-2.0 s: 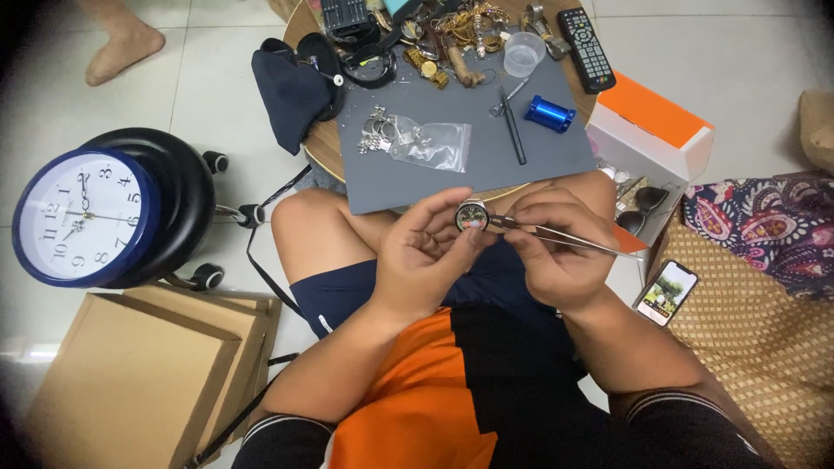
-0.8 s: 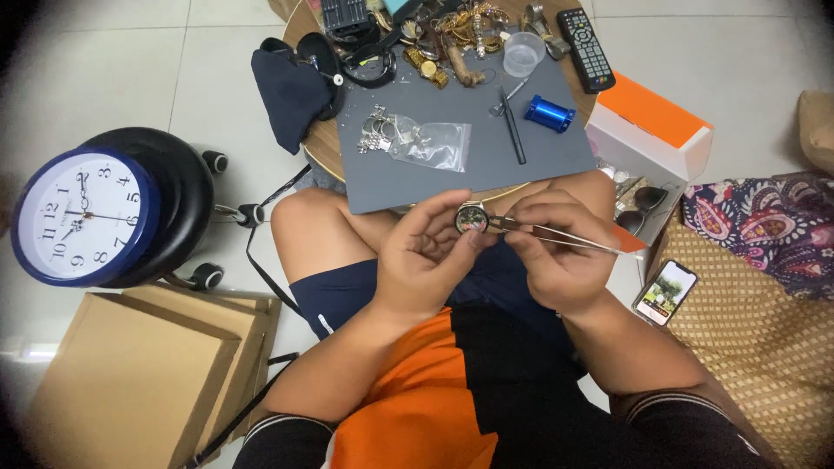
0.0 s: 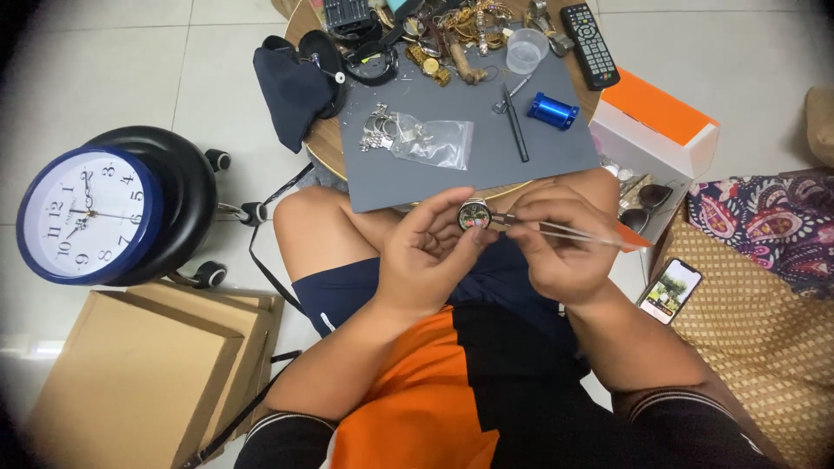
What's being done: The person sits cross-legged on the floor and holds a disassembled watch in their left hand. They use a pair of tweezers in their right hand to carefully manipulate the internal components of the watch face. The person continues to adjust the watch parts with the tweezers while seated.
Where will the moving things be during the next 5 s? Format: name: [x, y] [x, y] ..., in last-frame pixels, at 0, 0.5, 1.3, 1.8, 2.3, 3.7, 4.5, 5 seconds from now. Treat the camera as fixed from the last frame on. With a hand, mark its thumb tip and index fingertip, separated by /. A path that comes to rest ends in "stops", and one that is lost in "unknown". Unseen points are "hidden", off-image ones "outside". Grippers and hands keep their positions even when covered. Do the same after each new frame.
metal tweezers with black tips: [568, 232] [566, 236] [566, 240] [571, 210] [564, 241] [574, 233] [566, 246] [568, 245]

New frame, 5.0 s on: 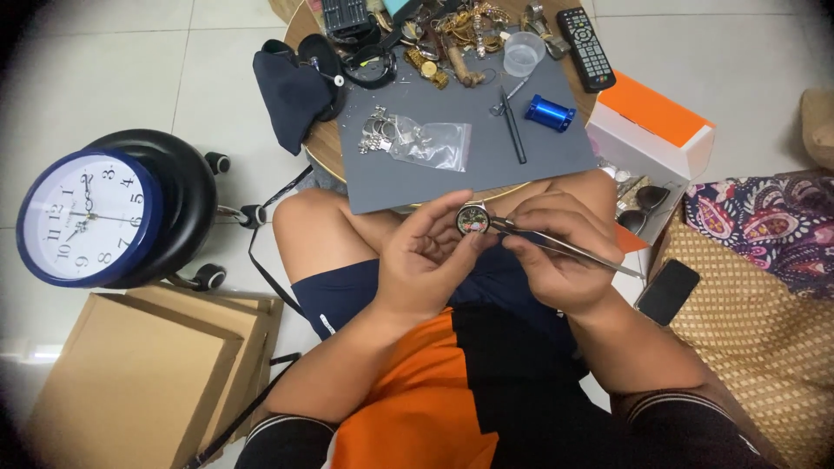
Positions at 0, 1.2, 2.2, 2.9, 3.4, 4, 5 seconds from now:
metal tweezers with black tips: [566, 248] [568, 252] [572, 263] [575, 258] [567, 210] [565, 245] [563, 242]
right hand: [501, 233]/[516, 219] [497, 240]/[516, 224] [504, 239]/[523, 234] [512, 243]/[528, 234] [522, 212]/[524, 209] [498, 235]/[519, 218] [500, 232]/[518, 215]

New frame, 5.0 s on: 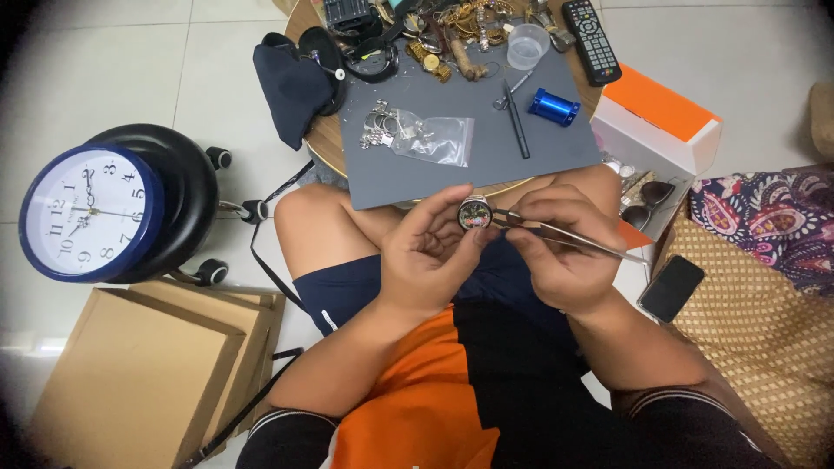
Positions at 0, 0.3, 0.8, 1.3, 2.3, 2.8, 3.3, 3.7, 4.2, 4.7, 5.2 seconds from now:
small round watch case: [474, 214] [475, 214] [474, 214] [458, 250] [445, 257] [448, 255] [449, 255] [447, 254] [448, 257] [439, 262] [442, 264]
metal tweezers with black tips: [569, 237] [570, 236] [574, 221] [529, 233] [497, 258] [500, 260] [501, 259] [502, 258] [499, 261] [491, 258] [485, 272]
left hand: [482, 232]/[464, 182] [482, 233]/[467, 182] [484, 232]/[466, 181] [456, 261]/[460, 241] [451, 266]/[461, 246] [455, 263]/[462, 247] [452, 264]/[463, 248] [454, 260]/[460, 247] [455, 265]/[461, 248] [447, 270]/[452, 251] [445, 271]/[453, 252]
right hand: [505, 227]/[523, 210] [506, 226]/[521, 212] [512, 217]/[524, 198] [502, 244]/[500, 236] [488, 259]/[487, 246] [492, 255]/[483, 244] [491, 259]/[487, 246] [490, 259]/[486, 246] [488, 260]/[485, 247] [477, 253]/[477, 242] [457, 265]/[455, 253]

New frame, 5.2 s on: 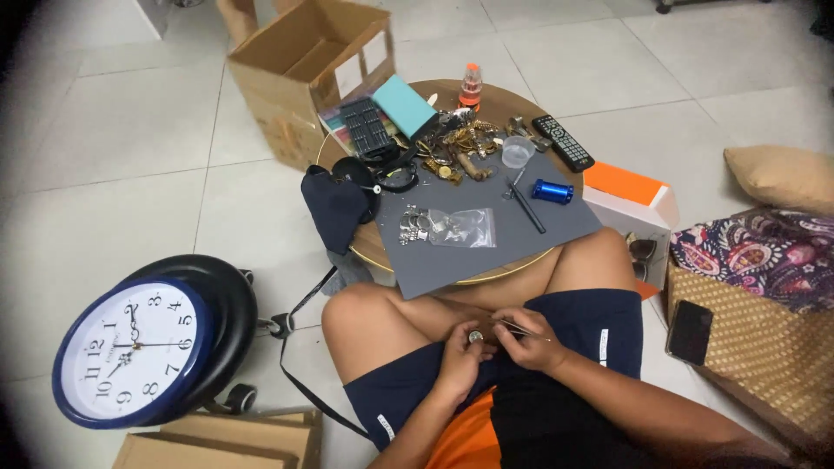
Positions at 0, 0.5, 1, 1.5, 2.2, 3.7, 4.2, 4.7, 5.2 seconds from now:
small round watch case: [474, 336] [474, 332] [481, 336] [491, 337] [568, 269] [594, 275] [604, 273] [596, 270] [474, 292]
metal tweezers with black tips: [524, 331] [521, 338] [550, 327] [576, 320] [705, 296] [693, 289] [674, 249] [657, 240] [609, 257]
left hand: [480, 342]/[482, 324] [480, 333]/[487, 324] [483, 341]/[482, 322] [497, 348]/[491, 325] [582, 291]/[561, 234] [601, 293]/[594, 233] [607, 291]/[607, 235] [601, 284]/[602, 232] [483, 303]/[470, 273]
right hand: [498, 330]/[494, 318] [495, 335]/[489, 321] [523, 328]/[524, 308] [548, 322]/[545, 304] [647, 297]/[655, 273] [632, 286]/[637, 271] [627, 262]/[618, 249] [623, 249]/[607, 239] [578, 263]/[575, 247]

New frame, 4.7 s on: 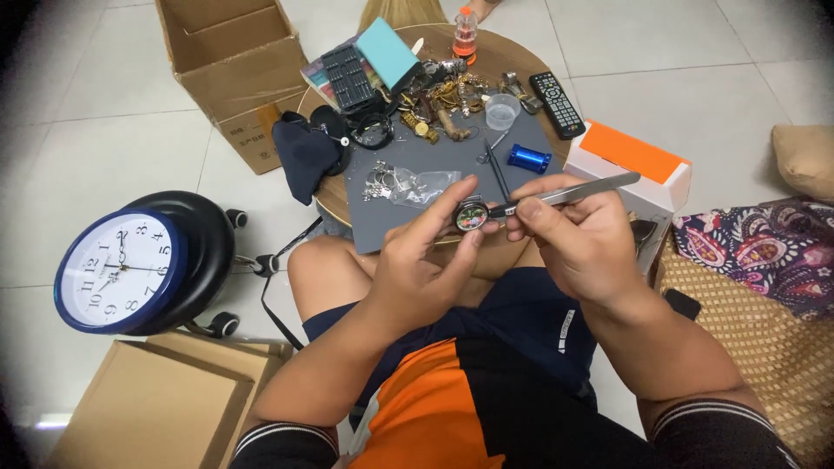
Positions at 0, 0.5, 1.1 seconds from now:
small round watch case: [470, 216] [414, 249] [415, 284]
metal tweezers with black tips: [564, 194] [552, 221] [524, 256]
left hand: [478, 232]/[476, 175] [420, 260]/[414, 231] [424, 294]/[425, 276]
right hand: [526, 202]/[517, 192] [518, 225]/[520, 209] [508, 250]/[510, 240]

